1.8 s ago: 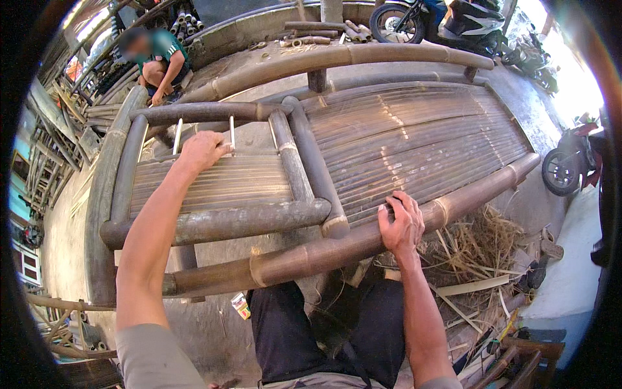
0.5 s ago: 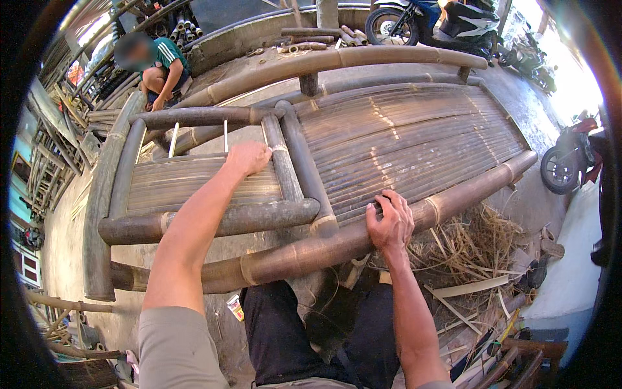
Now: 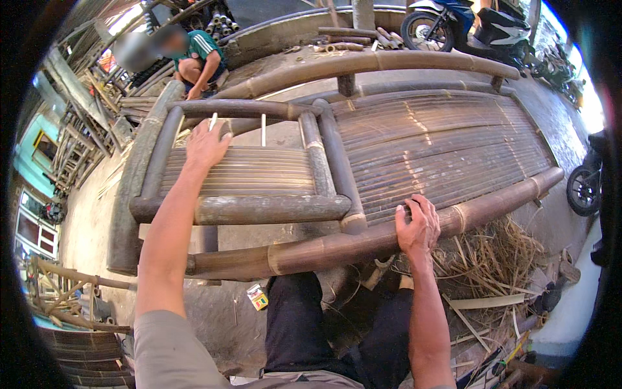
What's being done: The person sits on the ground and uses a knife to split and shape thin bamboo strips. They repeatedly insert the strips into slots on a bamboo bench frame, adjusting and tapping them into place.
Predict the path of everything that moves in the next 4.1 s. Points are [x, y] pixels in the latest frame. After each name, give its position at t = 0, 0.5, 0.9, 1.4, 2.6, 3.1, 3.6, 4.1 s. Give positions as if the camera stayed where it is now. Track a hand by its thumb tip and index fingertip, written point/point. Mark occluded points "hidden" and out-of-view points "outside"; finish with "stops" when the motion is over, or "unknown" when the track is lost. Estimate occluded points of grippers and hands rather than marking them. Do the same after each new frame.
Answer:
thin bamboo strip: hidden [468, 323] [468, 323] [464, 322] [437, 309] [431, 317] [435, 313] [426, 331]
long knife with wooden handle: hidden hidden hidden [448, 337] [451, 318] [433, 306] [413, 319] [452, 309]
left hand: [235, 135]/[226, 126] [223, 145]/[210, 131] [244, 166]/[235, 145] [428, 322]/[433, 311] [418, 314]/[421, 303] [408, 329]/[407, 321] [404, 320]/[395, 328] [387, 346]/[387, 339]
right hand: [402, 208]/[410, 201] [396, 206]/[407, 202] [425, 262]/[423, 256] [464, 316]/[458, 319] [435, 333]/[442, 330] [435, 318]/[439, 317] [414, 326]/[418, 325] [444, 324]/[448, 324]

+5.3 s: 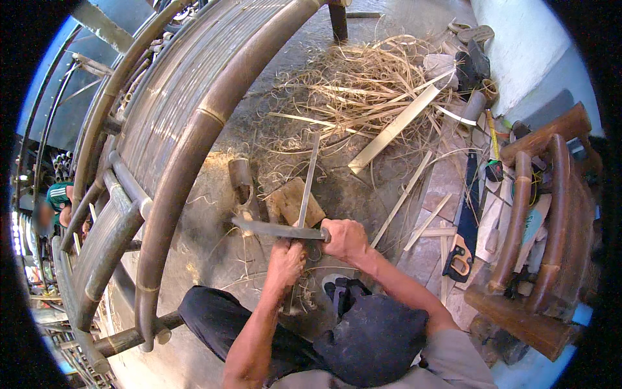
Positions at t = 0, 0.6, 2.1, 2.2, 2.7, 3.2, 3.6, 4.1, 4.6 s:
thin bamboo strip: [303, 214] [240, 208] [237, 215] [235, 212] [225, 222] [235, 214] [186, 224] [229, 178] [289, 147]
long knife with wooden handle: [294, 232] [357, 179] [315, 203] [315, 202] [288, 210] [316, 201] [330, 233] [360, 214] [296, 134]
wooden chopping block: [294, 205] [294, 205] [294, 205] [294, 205] [294, 205] [294, 205] [294, 205] [300, 175] [301, 171]
left hand: [300, 239]/[302, 227] [271, 237]/[265, 224] [200, 213]/[222, 223] [198, 214]/[220, 217] [209, 208]/[224, 223] [203, 207]/[218, 221] [162, 224]/[168, 216] [231, 172]/[226, 162] [301, 158]/[294, 141]
right hand: [324, 241]/[327, 235] [368, 209]/[375, 209] [321, 225]/[332, 227] [324, 223]/[335, 225] [293, 230]/[305, 227] [321, 223]/[331, 226] [332, 242]/[338, 240] [373, 233]/[377, 235] [331, 209]/[321, 168]

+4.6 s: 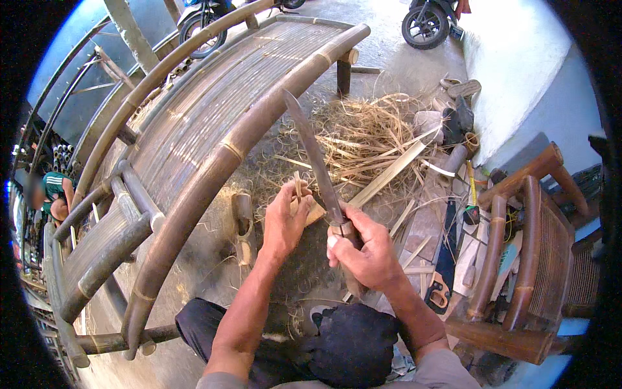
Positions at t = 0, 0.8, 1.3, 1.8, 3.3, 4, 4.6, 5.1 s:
thin bamboo strip: [298, 189] [314, 207] [316, 204] [324, 104] [272, 212] [291, 196] [278, 197] [280, 196]
long knife with wooden handle: [323, 180] [320, 184] [319, 184] [320, 194] [291, 224] [296, 223] [306, 219] [315, 221]
left hand: [307, 198]/[303, 184] [313, 210]/[312, 198] [315, 211]/[313, 196] [319, 104]/[329, 88] [236, 207]/[248, 219] [241, 178]/[254, 191] [212, 180]/[227, 180] [211, 165]/[230, 175]
right hand: [335, 236]/[327, 207] [337, 211]/[316, 214] [337, 209]/[319, 197] [332, 207]/[320, 199] [293, 242]/[305, 244] [298, 238]/[306, 242] [302, 233]/[312, 241] [313, 238]/[321, 243]

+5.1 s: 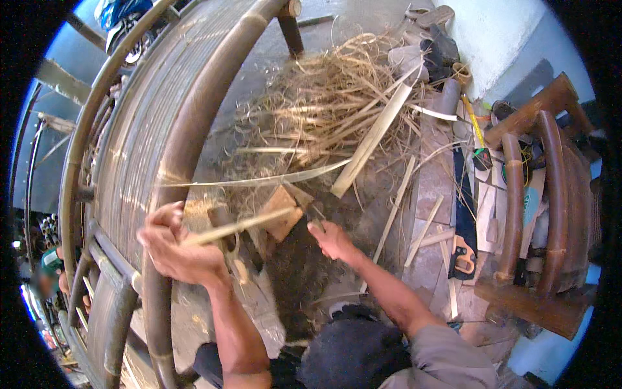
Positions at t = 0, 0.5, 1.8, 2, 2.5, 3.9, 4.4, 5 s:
thin bamboo strip: [238, 228] [251, 218] [224, 220] [232, 184] [279, 237] [271, 265] stops
long knife with wooden handle: [305, 210] [242, 228] [316, 222] [319, 210] [279, 227] [328, 225] [260, 242] [294, 218]
left hand: [138, 231]/[169, 225] [148, 240]/[183, 239] [163, 213]/[189, 221] [255, 183]/[264, 182] [282, 235]/[289, 247] [270, 274]/[267, 272] [268, 271]/[266, 269] [266, 269]/[265, 267]
right hand: [308, 232]/[319, 232] [268, 255]/[277, 245] [316, 235]/[327, 234] [325, 231]/[333, 225] [315, 223]/[321, 214] [333, 236]/[343, 229] [304, 254]/[310, 240] [315, 234]/[329, 227]

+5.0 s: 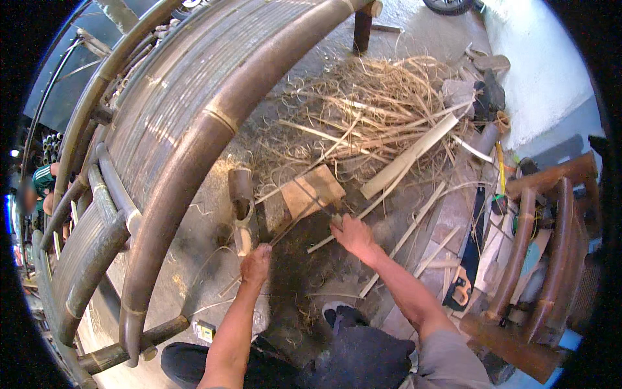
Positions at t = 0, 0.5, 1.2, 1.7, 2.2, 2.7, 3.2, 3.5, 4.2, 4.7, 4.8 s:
thin bamboo strip: [271, 244] [272, 243] [273, 245] [245, 198] [76, 243] [68, 257] [67, 229] [73, 241] [51, 237] [195, 161] [216, 214]
long knife with wooden handle: [320, 204] [325, 203] [317, 202] [347, 193] stops
left hand: [269, 249]/[267, 247] [270, 248]/[267, 248] [272, 250]/[270, 248] [261, 225]/[253, 214] [78, 247]/[74, 249] [67, 253]/[67, 255] [60, 233]/[61, 235] [68, 241]/[70, 244] [44, 255]/[43, 260] [156, 268]/[139, 240] [202, 248]/[208, 225]
right hand: [332, 227]/[346, 224] [331, 225]/[347, 222] [328, 223]/[344, 220] [314, 242]/[315, 241] [146, 187]/[144, 157] [163, 177]/[164, 145] [168, 174]/[170, 149] [172, 172]/[171, 151] [145, 178]/[149, 130] [302, 217]/[313, 231] [312, 240]/[323, 252]

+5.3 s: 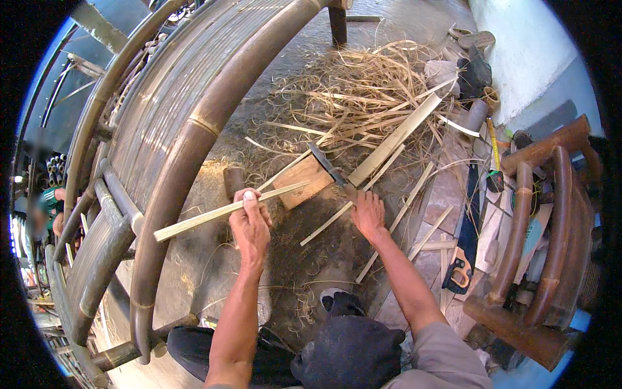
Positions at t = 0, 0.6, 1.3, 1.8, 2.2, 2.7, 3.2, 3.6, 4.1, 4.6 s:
thin bamboo strip: [235, 206] [242, 212] [248, 194] [241, 197] [221, 218] [115, 232] [70, 261] [80, 262] [80, 259] [87, 246]
long knife with wooden handle: [336, 177] [312, 193] [301, 198] [315, 198] [310, 186] stops
left hand: [246, 192]/[259, 199] [261, 193]/[269, 198] [266, 182]/[270, 188] [262, 184]/[268, 190] [220, 207]/[238, 214] [113, 244]/[95, 233] [72, 273]/[67, 265] [80, 267]/[78, 263] [78, 264]/[79, 262] [87, 251]/[86, 248]
right hand: [349, 208]/[360, 196] [312, 211]/[324, 209] [313, 207]/[328, 205] [325, 215]/[339, 214] [306, 221]/[311, 202] [197, 201]/[217, 187] [169, 172]/[176, 143] [178, 168]/[180, 142] [181, 171]/[181, 148] [175, 173]/[176, 150]

